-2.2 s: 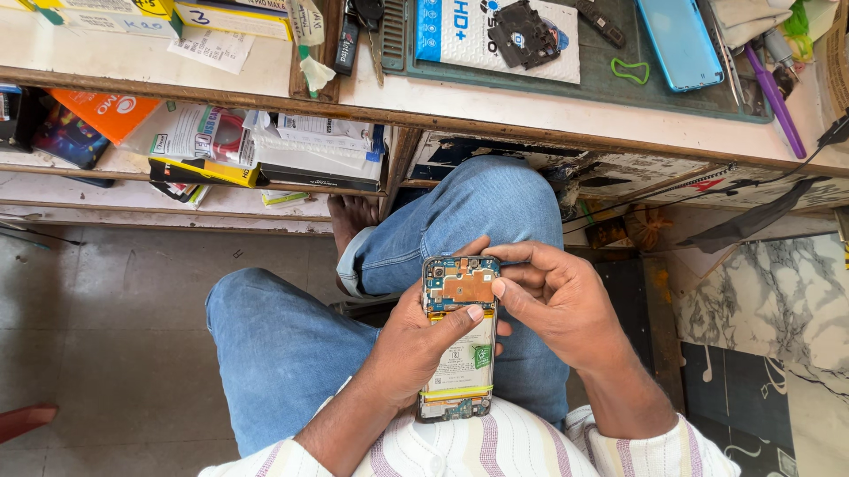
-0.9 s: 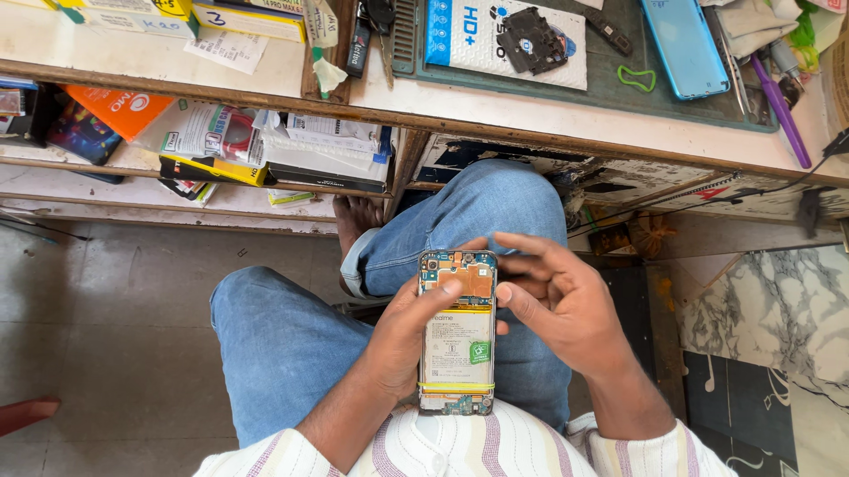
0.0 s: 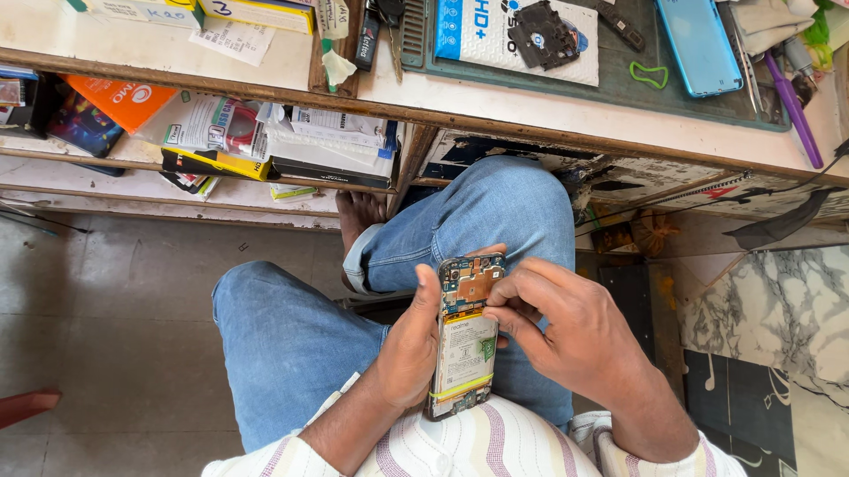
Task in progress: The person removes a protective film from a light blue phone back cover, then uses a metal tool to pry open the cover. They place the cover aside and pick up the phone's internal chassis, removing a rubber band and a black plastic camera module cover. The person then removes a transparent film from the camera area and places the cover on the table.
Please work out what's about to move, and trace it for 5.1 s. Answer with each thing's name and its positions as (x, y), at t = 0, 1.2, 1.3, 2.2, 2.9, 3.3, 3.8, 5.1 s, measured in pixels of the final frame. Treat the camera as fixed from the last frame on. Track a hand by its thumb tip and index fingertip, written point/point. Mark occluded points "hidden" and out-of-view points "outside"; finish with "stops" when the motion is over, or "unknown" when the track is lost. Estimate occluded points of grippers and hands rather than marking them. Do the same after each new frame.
opened phone chassis: (466, 337) (465, 339) (464, 340) (464, 337) (437, 313) (428, 306) (417, 304) (444, 321)
yellow rubber band: (462, 387) (461, 389) (459, 390) (461, 388) (452, 362) (445, 356) (436, 357) (451, 373)
white phone battery with yellow edges: (466, 352) (465, 356) (464, 357) (465, 356) (444, 326) (435, 321) (424, 317) (447, 337)
left hand: (416, 268)/(499, 264) (421, 275)/(497, 281) (424, 275)/(497, 297) (421, 274)/(492, 281) (375, 253)/(445, 227) (419, 262)/(433, 224) (391, 251)/(420, 219) (388, 262)/(463, 252)
right hand: (491, 314)/(502, 303) (491, 316)/(497, 303) (492, 315)/(493, 304) (482, 316)/(484, 304) (473, 328)/(483, 324) (481, 347)/(476, 328) (478, 384)/(475, 338) (467, 306)/(471, 280)

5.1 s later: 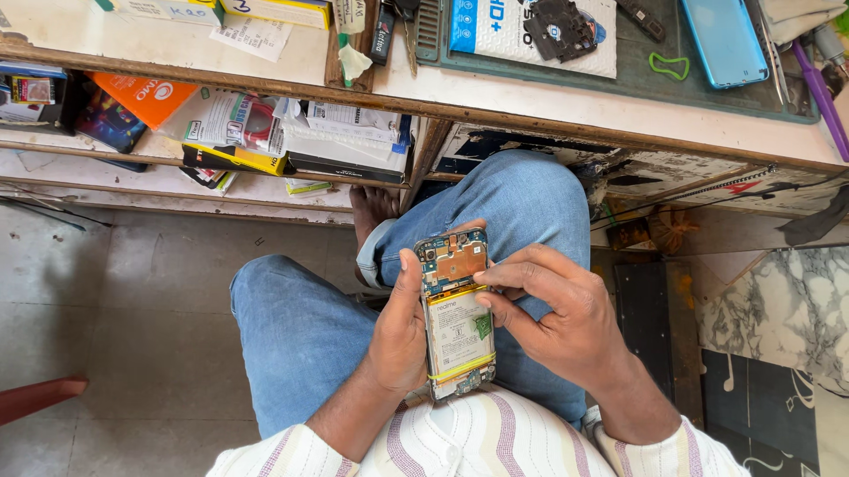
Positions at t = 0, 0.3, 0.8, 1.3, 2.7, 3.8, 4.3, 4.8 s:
opened phone chassis: (456, 315) (460, 318) (460, 319) (458, 317) (434, 302) (416, 263) (425, 285) (396, 294)
yellow rubber band: (463, 367) (462, 368) (462, 369) (465, 368) (443, 357) (420, 331) (424, 341) (393, 377)
white phone battery with yellow edges: (459, 331) (461, 336) (461, 338) (464, 339) (444, 318) (425, 281) (429, 294) (418, 311)
left hand: (402, 256)/(476, 247) (415, 261)/(482, 246) (439, 268)/(475, 239) (466, 295)/(476, 245) (437, 273)/(446, 221) (422, 243)/(430, 233) (417, 241)/(435, 238) (408, 254)/(416, 241)
right hand: (480, 300)/(484, 275) (482, 289)/(491, 283) (483, 304)/(478, 285) (490, 310)/(489, 294) (467, 337)/(490, 301) (445, 297)/(429, 283) (464, 313)/(452, 287) (409, 391)/(420, 376)

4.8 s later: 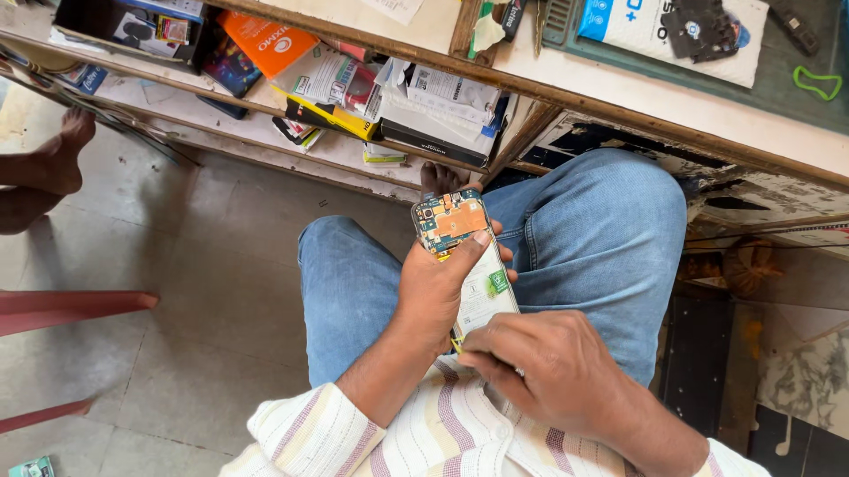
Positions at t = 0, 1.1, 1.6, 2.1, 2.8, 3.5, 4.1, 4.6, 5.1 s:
opened phone chassis: (464, 272) (433, 258) (464, 286) (495, 302) (505, 312) (472, 275) (467, 276) (484, 295) (490, 299)
yellow rubber band: (458, 346) (483, 340) (786, 115) (778, 77) (778, 77) (778, 77) (778, 77) hidden hidden
white phone battery with yellow edges: (483, 291) (446, 268) (473, 301) (496, 320) (506, 328) (495, 306) (582, 168) hidden hidden
left hand: (485, 234)/(492, 224) (427, 207)/(446, 203) (442, 228)/(483, 213) (458, 230)/(523, 217) (460, 235)/(536, 226) (454, 247)/(486, 203) (398, 222)/(473, 185) (408, 232)/(503, 207) (499, 265)/(517, 216)
right hand: (464, 364)/(477, 353) (480, 373)/(485, 356) (791, 110)/(804, 112) (842, 119)/(820, 86) (550, 281)/(555, 261) (526, 302)/(534, 297) (627, 192)/(637, 166) unknown

